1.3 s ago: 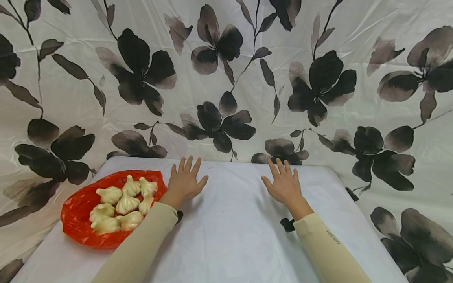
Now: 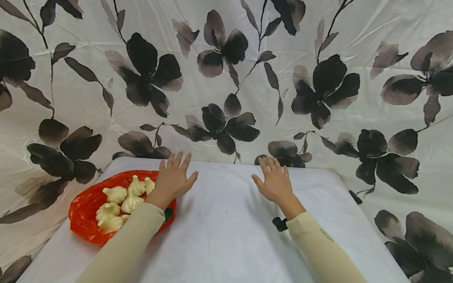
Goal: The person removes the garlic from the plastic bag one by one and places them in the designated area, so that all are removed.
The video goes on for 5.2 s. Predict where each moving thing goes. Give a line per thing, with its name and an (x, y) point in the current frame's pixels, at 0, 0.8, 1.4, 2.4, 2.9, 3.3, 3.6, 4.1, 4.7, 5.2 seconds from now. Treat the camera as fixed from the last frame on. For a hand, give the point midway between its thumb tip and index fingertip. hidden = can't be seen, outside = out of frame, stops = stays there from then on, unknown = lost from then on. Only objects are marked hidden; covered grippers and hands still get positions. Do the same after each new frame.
right hand: (250, 166) (236, 169) (222, 173) (199, 183) (187, 188) (176, 193) (169, 196) (158, 198) (157, 196) (164, 197)

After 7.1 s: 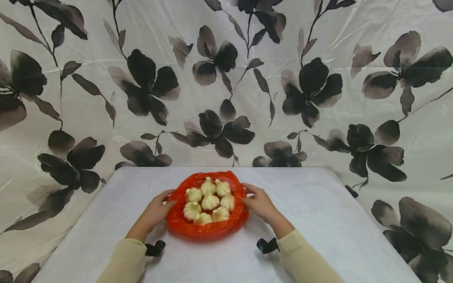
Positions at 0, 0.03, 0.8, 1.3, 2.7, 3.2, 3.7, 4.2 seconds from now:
red plastic bag of garlic: (207, 205) (209, 205) (223, 207) (233, 207) stops
white garlic bulb: (221, 215) (221, 215) (236, 216) (246, 216) stops
white garlic bulb: (202, 219) (204, 219) (219, 221) (229, 221) stops
left hand: (171, 195) (172, 195) (186, 197) (196, 196) (201, 193) stops
right hand: (234, 191) (235, 191) (251, 194) (261, 194) (253, 194) (242, 203) (237, 212) (238, 214)

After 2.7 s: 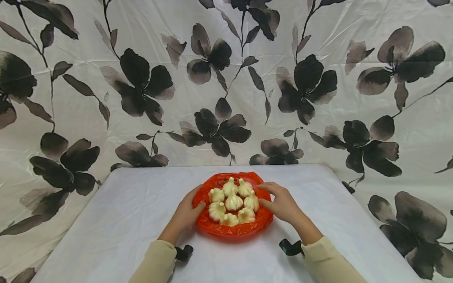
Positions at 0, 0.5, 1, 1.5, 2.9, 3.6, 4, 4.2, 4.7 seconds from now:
white garlic bulb: (246, 215) (246, 215) (246, 215) (245, 216) (251, 200) (272, 180) (285, 176) (291, 176) (304, 174)
right hand: (250, 192) (239, 202) (234, 211) (235, 213) (243, 190) (266, 170) (278, 166) (284, 165) (298, 164)

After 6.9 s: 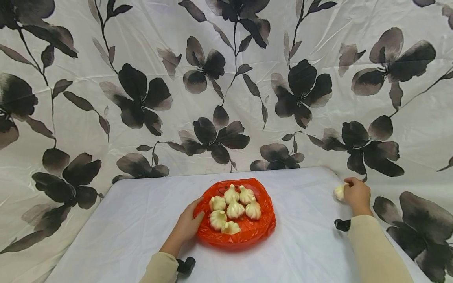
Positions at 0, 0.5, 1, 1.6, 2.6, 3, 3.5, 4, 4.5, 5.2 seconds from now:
right hand: (338, 182) (333, 182) (326, 180) (308, 171) (276, 177) (262, 183) (249, 193) (235, 205) (225, 217) (219, 227)

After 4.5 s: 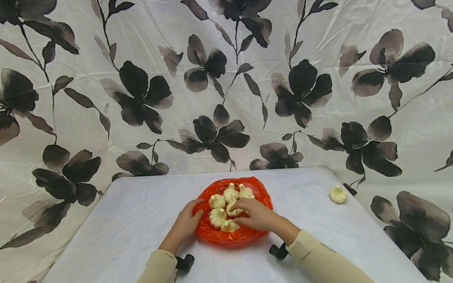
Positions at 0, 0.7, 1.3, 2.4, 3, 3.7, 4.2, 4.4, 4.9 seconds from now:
white garlic bulb: (230, 226) (229, 226) (229, 224) (240, 207) (259, 194) (279, 186) (291, 185) (297, 185) (306, 184)
right hand: (225, 215) (219, 225) (218, 221) (230, 198) (250, 185) (269, 177) (282, 175) (287, 174) (298, 175)

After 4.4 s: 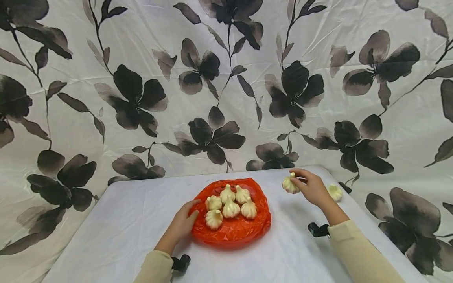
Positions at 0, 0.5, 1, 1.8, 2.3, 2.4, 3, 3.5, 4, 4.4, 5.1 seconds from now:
white garlic bulb: (292, 184) (301, 183) (309, 186) (320, 192) (320, 194) stops
right hand: (282, 174) (293, 174) (301, 176) (311, 182) (310, 184) (310, 184) (308, 186) (307, 184) (301, 181) (293, 177) (277, 176)

